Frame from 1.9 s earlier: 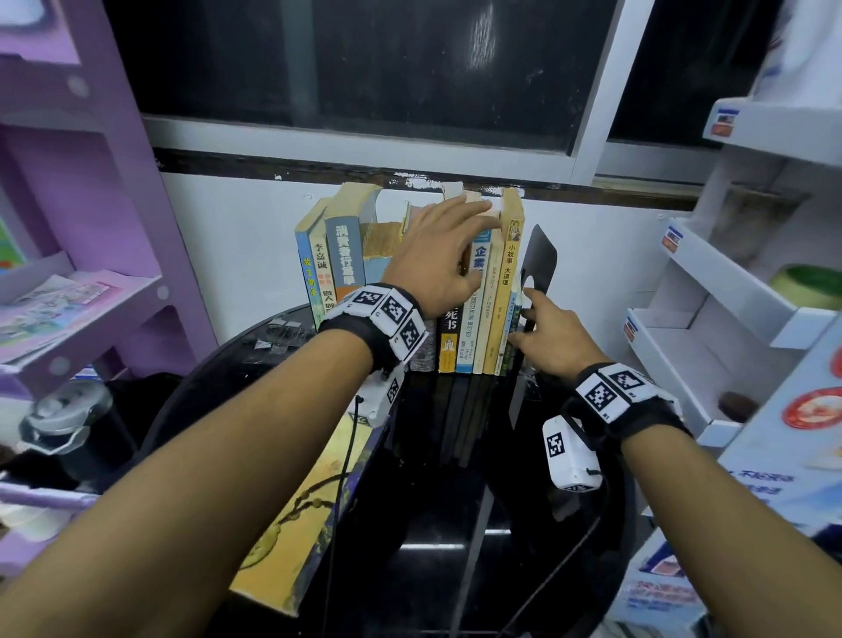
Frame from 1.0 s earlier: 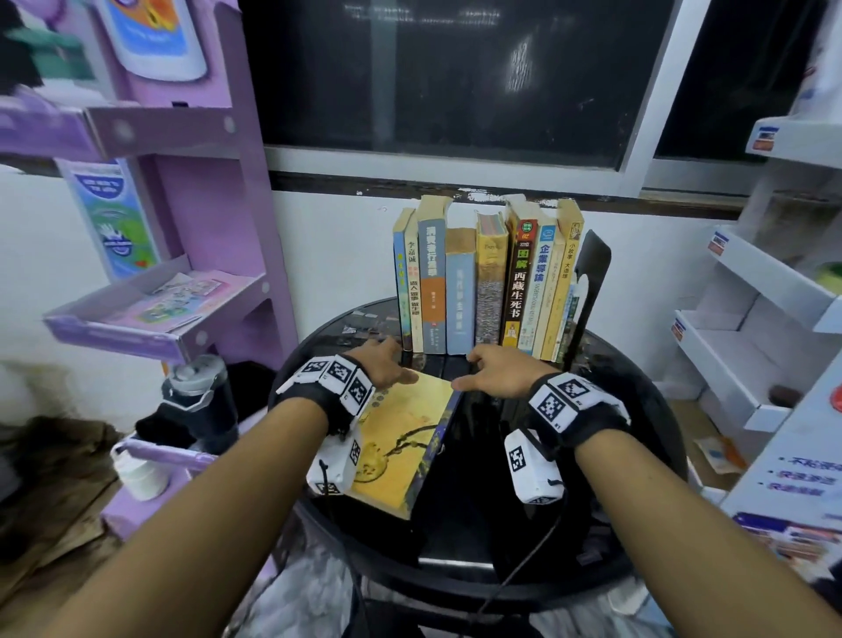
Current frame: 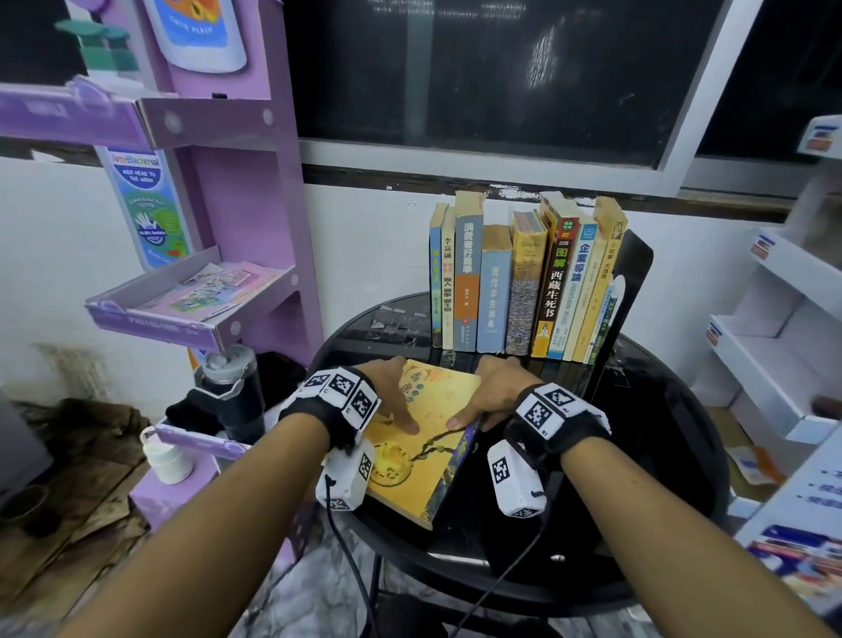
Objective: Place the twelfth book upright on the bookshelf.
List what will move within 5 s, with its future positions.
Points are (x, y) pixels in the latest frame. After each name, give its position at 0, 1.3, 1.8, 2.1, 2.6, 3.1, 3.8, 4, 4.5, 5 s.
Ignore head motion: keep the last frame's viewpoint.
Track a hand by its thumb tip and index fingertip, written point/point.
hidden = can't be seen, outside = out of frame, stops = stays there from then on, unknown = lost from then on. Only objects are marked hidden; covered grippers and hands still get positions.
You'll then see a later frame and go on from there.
yellow book with dark blue spine: (418, 441) (438, 361) (510, 343) (587, 340) (754, 293) (765, 217) (713, 210) (691, 222) (654, 251) (639, 269)
left hand: (415, 432)/(399, 365) (440, 334)/(421, 284) (490, 318)/(491, 270) (563, 313)/(551, 260) (626, 260)/(621, 217) (640, 271)/(634, 207) (609, 272)/(614, 221) stops
right hand: (445, 435)/(469, 393) (454, 319)/(454, 276) (521, 303)/(514, 251) (603, 306)/(587, 246) (768, 257)/(764, 204) (778, 192)/(797, 140) (734, 188)/(736, 160) (716, 203)/(717, 174) (665, 229)/(661, 211) (643, 242)/(638, 236)

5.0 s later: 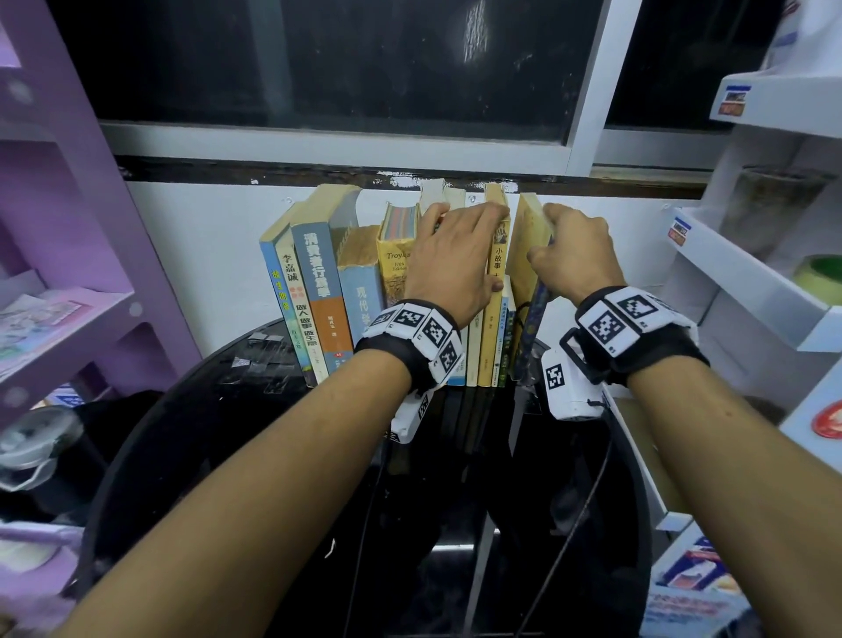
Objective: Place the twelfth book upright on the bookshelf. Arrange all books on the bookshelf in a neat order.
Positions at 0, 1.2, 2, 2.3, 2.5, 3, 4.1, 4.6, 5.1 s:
yellow book with dark blue spine: (529, 283) (525, 301) (531, 295) (528, 291) (531, 296) (530, 294) (528, 298) (528, 301) (533, 287)
left hand: (500, 282)/(500, 215) (507, 286)/(504, 216) (462, 281)/(461, 206) (362, 290)/(320, 209) (323, 294)/(247, 219) (302, 305)/(291, 244) (309, 299)/(313, 251) (314, 297)/(313, 248) (303, 294)/(292, 236)
right hand: (539, 242)/(534, 233) (522, 238)/(523, 234) (515, 299)/(532, 234) (516, 320)/(533, 254) (523, 320)/(534, 255) (525, 318)/(523, 273) (519, 320)/(520, 276) (519, 320)/(523, 275) (541, 283)/(568, 235)

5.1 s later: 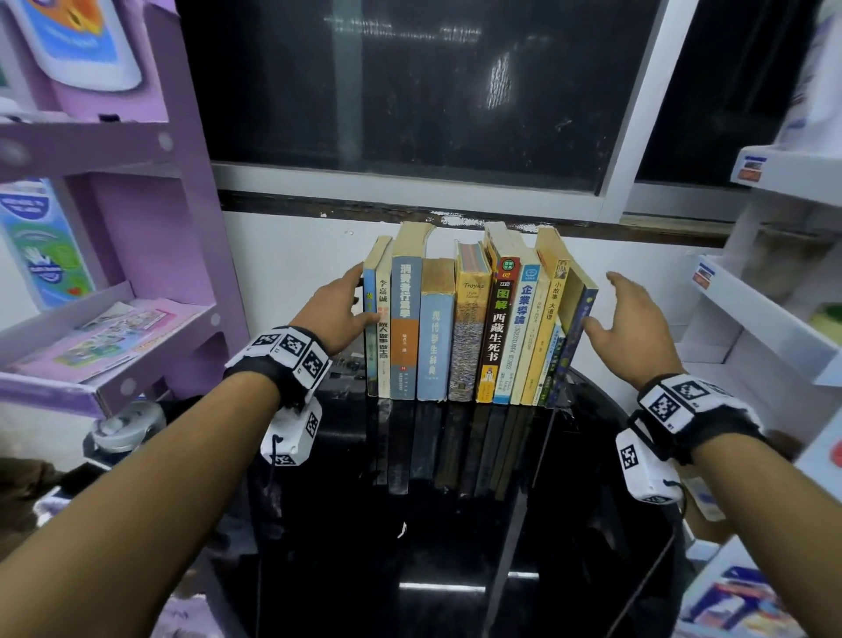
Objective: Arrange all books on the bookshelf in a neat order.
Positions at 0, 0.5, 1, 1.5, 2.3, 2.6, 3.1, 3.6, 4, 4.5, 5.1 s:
left hand: (381, 313)/(374, 265) (368, 274)/(362, 228) (379, 263)/(381, 225) (399, 265)/(402, 234) (402, 267)/(404, 236) (404, 270)/(406, 239) (450, 271)/(455, 240) (456, 284)/(459, 257) (456, 283)/(457, 258) (467, 273)/(466, 240) (518, 287)/(525, 244)
right hand: (584, 315)/(608, 275) (449, 351)/(429, 305) (386, 395)/(353, 357) (383, 381)/(357, 342) (386, 368)/(357, 338) (387, 375)/(358, 340) (443, 385)/(414, 349) (443, 384)/(415, 346) (442, 381)/(415, 344) (470, 388)/(441, 353) (489, 382)/(461, 347)

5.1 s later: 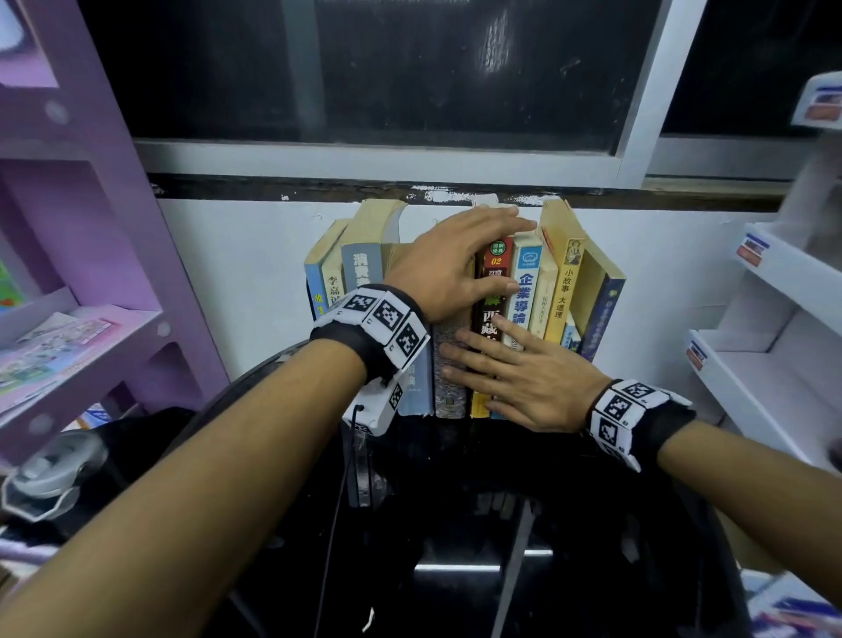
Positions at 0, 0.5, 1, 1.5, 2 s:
left hand: (516, 281)/(524, 222) (511, 283)/(522, 222) (576, 261)/(589, 202) (569, 281)/(594, 222) (576, 283)/(593, 225)
right hand: (485, 398)/(447, 357) (484, 396)/(447, 356) (520, 411)/(481, 370) stops

